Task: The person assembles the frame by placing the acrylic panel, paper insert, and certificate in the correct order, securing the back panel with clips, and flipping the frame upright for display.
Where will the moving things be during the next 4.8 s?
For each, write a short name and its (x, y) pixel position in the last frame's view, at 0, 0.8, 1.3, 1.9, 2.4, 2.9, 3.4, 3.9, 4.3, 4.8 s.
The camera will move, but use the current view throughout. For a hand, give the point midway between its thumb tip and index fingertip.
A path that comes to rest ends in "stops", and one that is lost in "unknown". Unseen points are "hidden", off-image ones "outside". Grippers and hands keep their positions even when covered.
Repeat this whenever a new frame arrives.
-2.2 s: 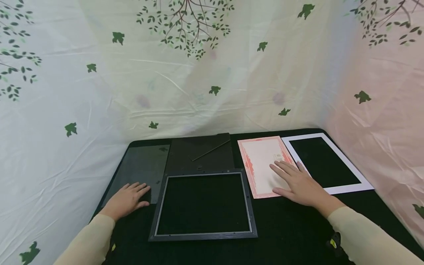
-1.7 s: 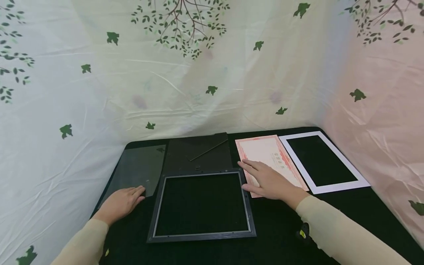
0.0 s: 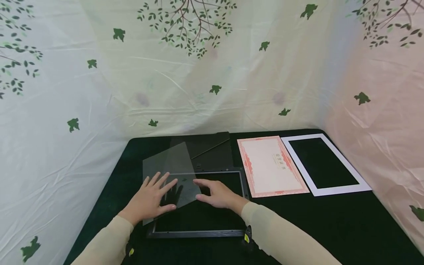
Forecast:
clear acrylic panel: (170, 180) (184, 179) (197, 175) (207, 174) (211, 176) (207, 176) (204, 181) (205, 191) (203, 198) (204, 199)
left hand: (177, 193) (161, 182) (164, 174) (177, 160) (186, 160) (176, 164) (171, 172) (177, 187) (174, 196) (174, 198)
right hand: (195, 188) (214, 182) (230, 172) (248, 164) (256, 163) (251, 166) (239, 179) (237, 189) (235, 193) (234, 192)

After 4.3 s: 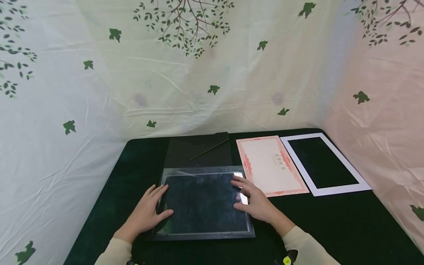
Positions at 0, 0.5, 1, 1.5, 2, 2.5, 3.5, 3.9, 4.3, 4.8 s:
left hand: (172, 197) (172, 200) (173, 202) (174, 204) (174, 206) (174, 206) (173, 206) (174, 203) (188, 197) (224, 190)
right hand: (233, 194) (232, 193) (232, 195) (229, 194) (231, 198) (232, 202) (234, 199) (279, 183) (317, 189) (321, 192)

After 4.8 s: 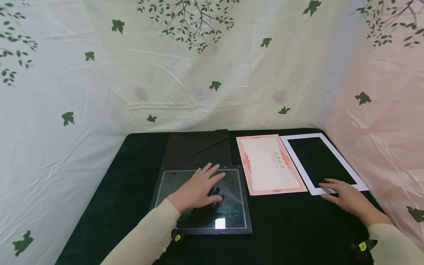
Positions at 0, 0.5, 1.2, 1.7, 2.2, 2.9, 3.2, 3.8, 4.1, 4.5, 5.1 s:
white paper mat border: (321, 162) (322, 164) (291, 156) (256, 159) (243, 157) (219, 152) (207, 142) (206, 138) (208, 139) (205, 139) (201, 150)
left hand: (224, 186) (239, 180) (250, 180) (235, 166) (221, 162) (199, 155) (191, 153) (196, 156) (195, 156) (171, 150) (163, 148)
right hand: (320, 192) (320, 194) (284, 192) (253, 201) (245, 202) (230, 189) (237, 163) (239, 157) (241, 155) (241, 154) (236, 159)

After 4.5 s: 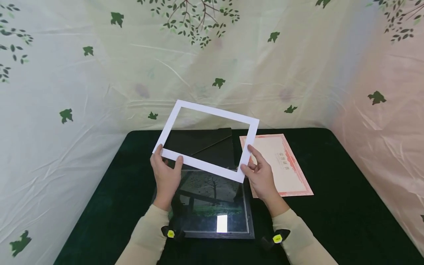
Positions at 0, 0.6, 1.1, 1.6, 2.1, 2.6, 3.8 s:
white paper mat border: (207, 139) (203, 151) (200, 159) (203, 173) (204, 183) (201, 186) (201, 194)
left hand: (171, 150) (164, 147) (164, 157) (169, 172) (171, 182) (170, 186) (171, 195)
right hand: (245, 156) (239, 160) (237, 167) (235, 170) (236, 175) (234, 176) (234, 185)

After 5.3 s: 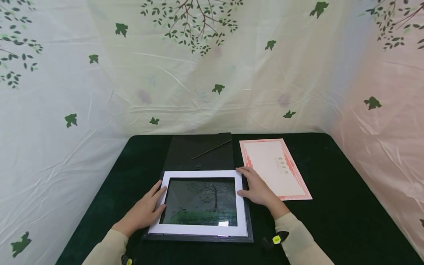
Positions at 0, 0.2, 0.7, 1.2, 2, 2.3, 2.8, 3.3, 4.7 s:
left hand: (167, 196) (167, 196) (168, 198) (171, 201) (174, 204) (173, 203) (215, 190) (257, 188) (263, 192)
right hand: (237, 180) (237, 179) (237, 180) (235, 186) (235, 186) (250, 181) (295, 184) (296, 188) (293, 183)

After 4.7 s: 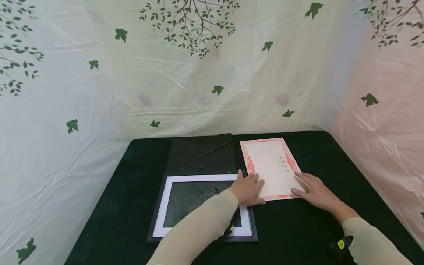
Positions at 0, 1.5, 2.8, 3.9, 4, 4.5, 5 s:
red-bordered certificate: (273, 168) (273, 162) (261, 161) (248, 157) (247, 154) (241, 151) (238, 147)
left hand: (265, 192) (270, 185) (248, 168) (219, 154) (216, 153) (205, 151) (194, 151)
right hand: (294, 181) (296, 180) (283, 166) (282, 159) (283, 159) (290, 155) (295, 150)

